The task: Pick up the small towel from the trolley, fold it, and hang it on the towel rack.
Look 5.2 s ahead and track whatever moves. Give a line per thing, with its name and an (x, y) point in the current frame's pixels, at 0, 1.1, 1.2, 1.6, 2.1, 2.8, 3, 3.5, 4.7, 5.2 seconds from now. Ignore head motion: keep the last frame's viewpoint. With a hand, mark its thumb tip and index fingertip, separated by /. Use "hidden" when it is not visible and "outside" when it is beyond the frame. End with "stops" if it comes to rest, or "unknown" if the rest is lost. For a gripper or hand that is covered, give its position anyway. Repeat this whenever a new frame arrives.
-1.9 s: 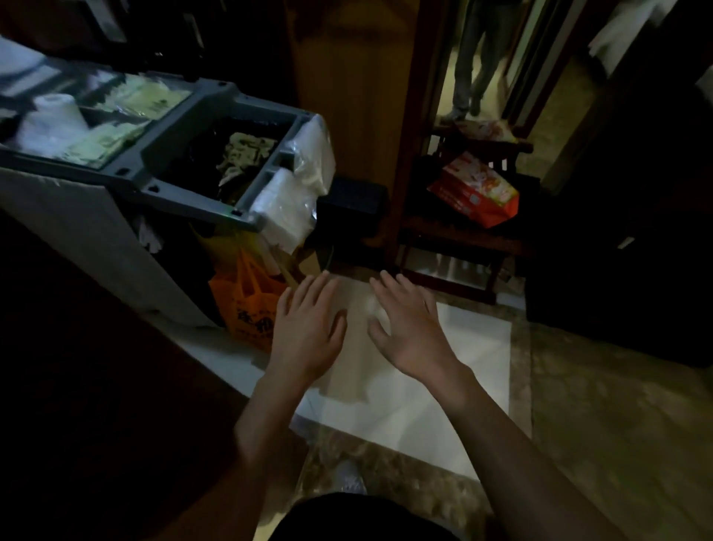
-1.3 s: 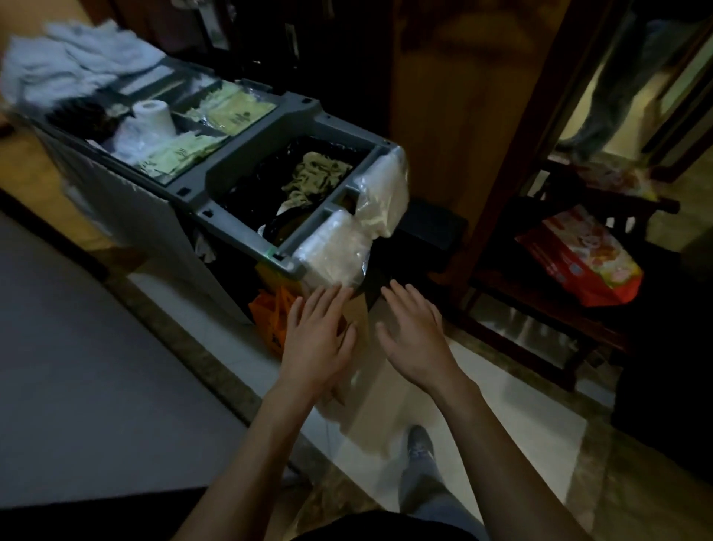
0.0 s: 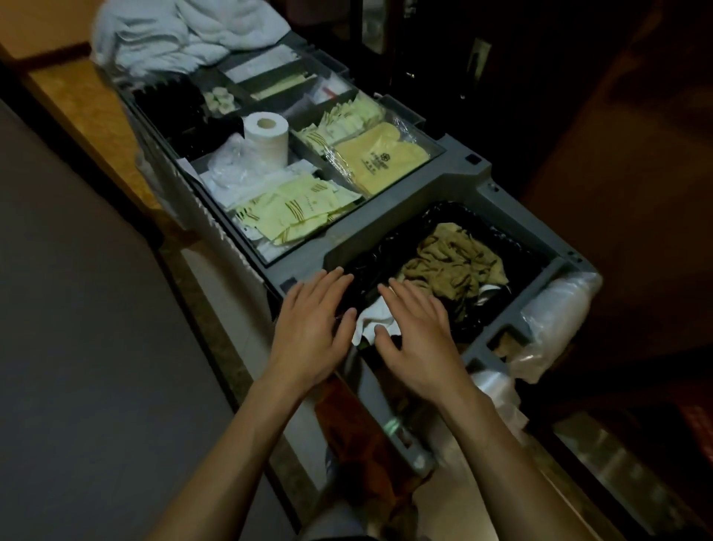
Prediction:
small white towel with red flower emblem: (237, 19) (237, 19) (237, 19) (237, 19) (237, 19) (237, 19) (237, 19) (237, 19) (223, 18) (255, 20)
left hand: (350, 309)/(346, 276) (250, 193)/(252, 169) (236, 166)/(238, 143) (210, 135)/(212, 110) (201, 116)/(201, 89) (146, 55)/(149, 39) (139, 38)/(143, 24) (121, 16)/(126, 1) outside outside
right hand: (380, 324)/(382, 281) (271, 191)/(279, 161) (255, 167)/(265, 142) (232, 133)/(243, 102) (219, 110)/(227, 73) (158, 53)/(167, 31) (151, 21)/(164, 9) outside outside outside

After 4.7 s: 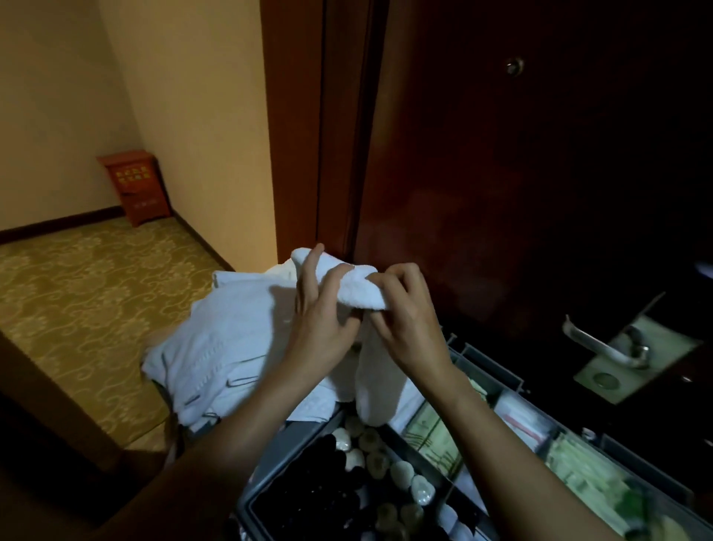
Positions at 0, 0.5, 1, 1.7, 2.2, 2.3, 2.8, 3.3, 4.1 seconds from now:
small white towel with red flower emblem: (365, 329) (467, 380) (689, 528) outside outside outside outside outside hidden
left hand: (356, 311)/(352, 272) (509, 353)/(543, 315) outside outside outside unknown
right hand: (373, 304)/(371, 281) (582, 405)/(577, 361) outside outside unknown

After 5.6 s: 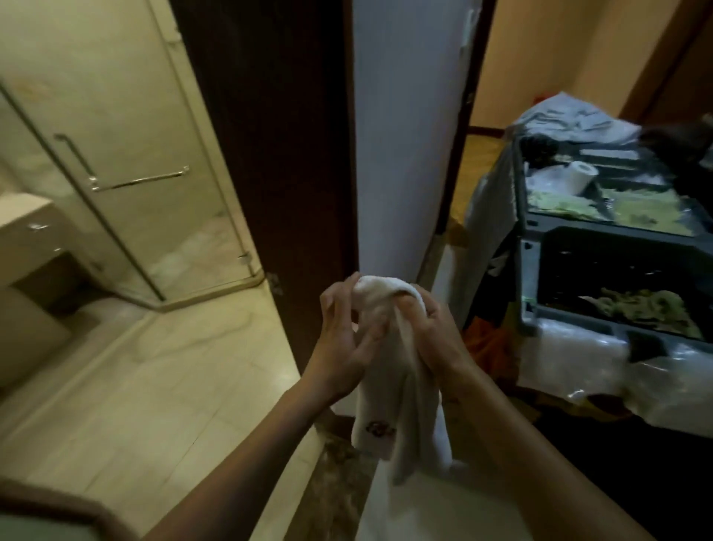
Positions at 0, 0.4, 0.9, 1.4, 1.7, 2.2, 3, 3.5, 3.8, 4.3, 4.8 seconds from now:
small white towel with red flower emblem: (398, 379) (305, 398) (175, 342) (75, 270) (84, 255) (119, 200) (146, 155) (176, 146) (197, 142) (240, 131) (264, 128)
left hand: (385, 319)/(359, 273) (265, 320)/(264, 312) (149, 274)/(143, 266) (75, 221)/(87, 222) (77, 209)/(80, 215) (105, 178)/(102, 180) (137, 143)/(129, 141) (168, 127)/(170, 129) (194, 121)/(196, 123) (228, 115)/(233, 115) (254, 119)/(254, 117)
right hand: (398, 292)/(386, 287) (300, 303)/(290, 314) (152, 281)/(158, 279) (85, 210)/(67, 208) (88, 185)/(75, 183) (139, 158)/(130, 158) (170, 121)/(163, 115) (198, 117)/(195, 112) (225, 122)/(223, 117) (263, 114)/(254, 112) (282, 109)/(275, 110)

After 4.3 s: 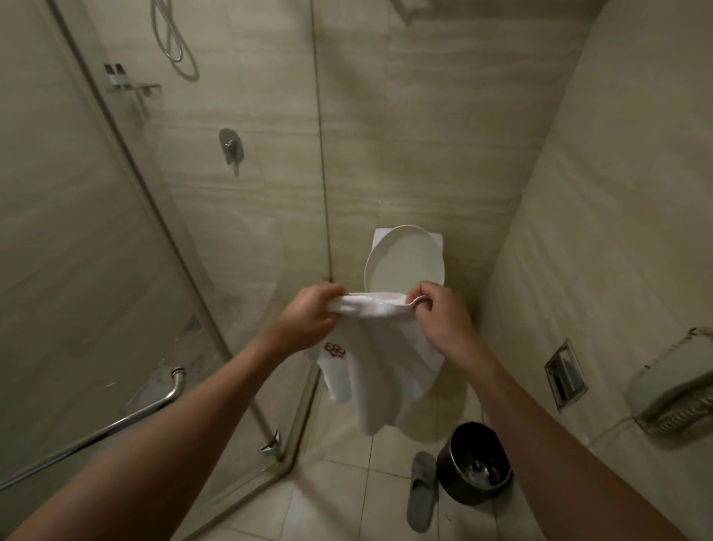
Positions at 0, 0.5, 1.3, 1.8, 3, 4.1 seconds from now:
small white towel with red flower emblem: (377, 357) (389, 303) (377, 229) (386, 221) (398, 198) (385, 189)
left hand: (332, 311)/(341, 309) (348, 274)/(349, 268) (358, 211)/(349, 213) (363, 203)/(362, 200) (365, 163)/(374, 162) (350, 151)/(357, 155)
right hand: (423, 301)/(408, 305) (426, 259)/(411, 261) (421, 194)/(409, 198) (431, 179)/(419, 179) (445, 181)/(438, 180) (435, 164)/(425, 159)

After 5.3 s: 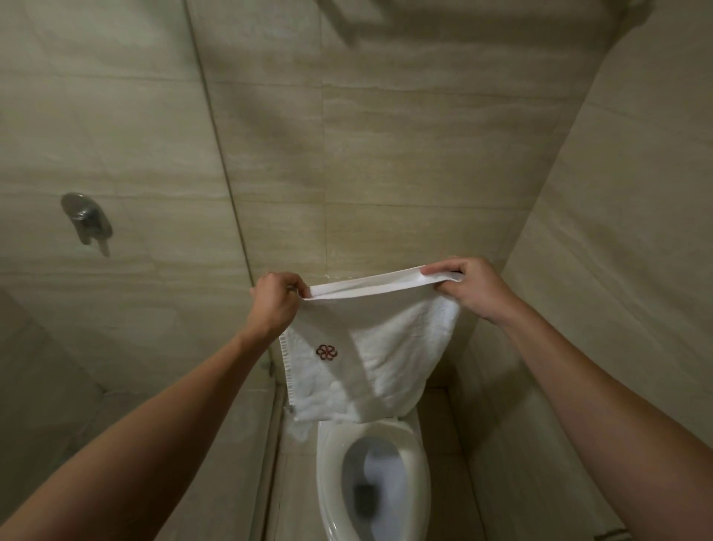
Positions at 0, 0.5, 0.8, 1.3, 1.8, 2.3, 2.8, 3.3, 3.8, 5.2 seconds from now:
small white towel with red flower emblem: (363, 350) (367, 331) (370, 334) (364, 343) (368, 374) (382, 333) (353, 370) (380, 320) (393, 329) (358, 315)
left hand: (280, 295)/(306, 298) (304, 276)/(297, 285) (303, 271)/(291, 276) (305, 276)/(327, 261) (350, 279)/(363, 258) (365, 271)/(362, 260) (379, 283)/(372, 273) (363, 258)/(374, 261) (383, 292)/(390, 278) (368, 247)/(351, 218)
right hand: (436, 284)/(422, 272) (438, 284)/(426, 268) (437, 276)/(428, 267) (416, 291)/(400, 285) (382, 294)/(368, 289) (377, 277)/(387, 255) (374, 272)/(369, 262) (385, 262)/(391, 257) (406, 251)/(412, 247) (386, 279)/(389, 266)

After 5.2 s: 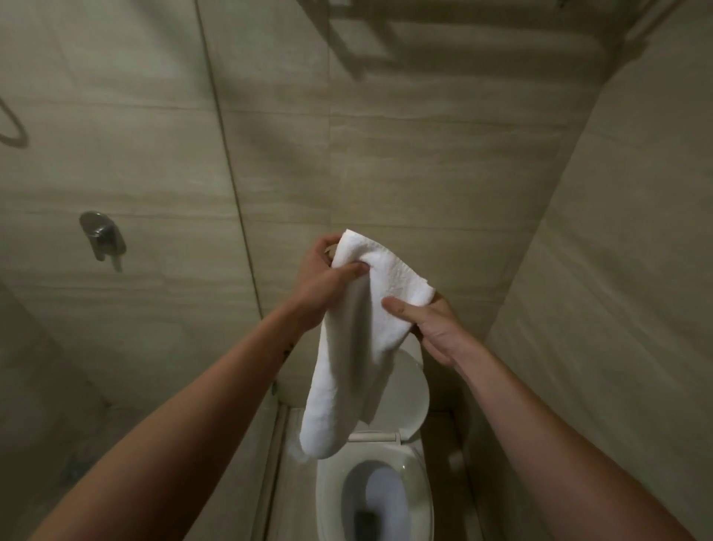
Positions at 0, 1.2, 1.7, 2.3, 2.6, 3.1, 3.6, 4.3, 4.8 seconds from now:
small white towel with red flower emblem: (356, 337) (370, 339) (388, 335) (412, 274) (419, 222) (399, 160) (372, 72) (348, 13) (335, 26)
left hand: (367, 270)/(351, 242) (355, 290)/(360, 285) (363, 295)/(331, 254) (382, 211)/(383, 192) (401, 177)/(396, 141) (382, 89)/(379, 50) outside outside outside
right hand: (384, 302)/(387, 289) (394, 289)/(401, 297) (404, 282)/(417, 253) (439, 206)/(436, 191) (441, 180)/(451, 138) (428, 91)/(439, 45) outside outside outside

